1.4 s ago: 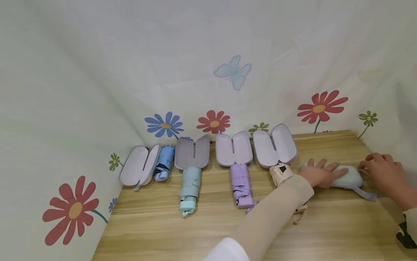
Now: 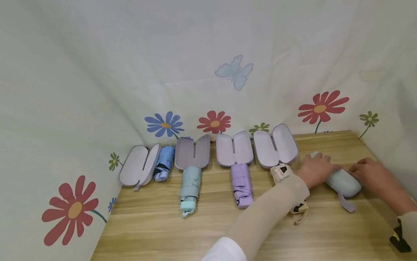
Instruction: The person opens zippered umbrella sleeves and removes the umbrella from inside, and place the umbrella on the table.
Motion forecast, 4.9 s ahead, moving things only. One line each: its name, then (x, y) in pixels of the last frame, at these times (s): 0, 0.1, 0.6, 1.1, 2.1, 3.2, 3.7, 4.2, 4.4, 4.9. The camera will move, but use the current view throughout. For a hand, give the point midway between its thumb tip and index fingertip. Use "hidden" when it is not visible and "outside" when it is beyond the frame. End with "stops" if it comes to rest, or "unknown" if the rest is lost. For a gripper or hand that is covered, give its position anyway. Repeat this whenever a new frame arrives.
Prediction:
mint green zippered umbrella case: (337, 177) (336, 177) (328, 171) (329, 171) (328, 168) (332, 170) (328, 167) (325, 166) stops
left hand: (327, 169) (322, 167) (327, 166) (328, 166) (328, 169) (332, 173) (315, 163) unknown
right hand: (344, 173) (344, 175) (339, 183) (339, 178) (342, 161) (344, 159) (344, 183) (323, 191) (323, 192) (339, 191)

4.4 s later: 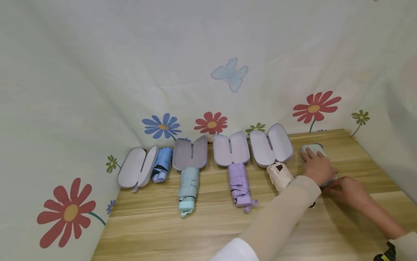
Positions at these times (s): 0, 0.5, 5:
right hand: (318, 189) (333, 187) (322, 150)

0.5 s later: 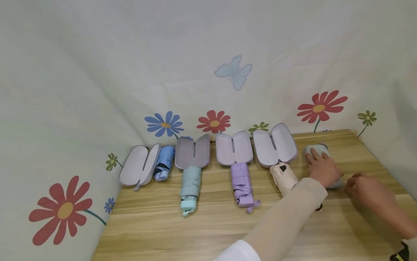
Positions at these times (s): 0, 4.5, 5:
right hand: (338, 189) (327, 151) (324, 149)

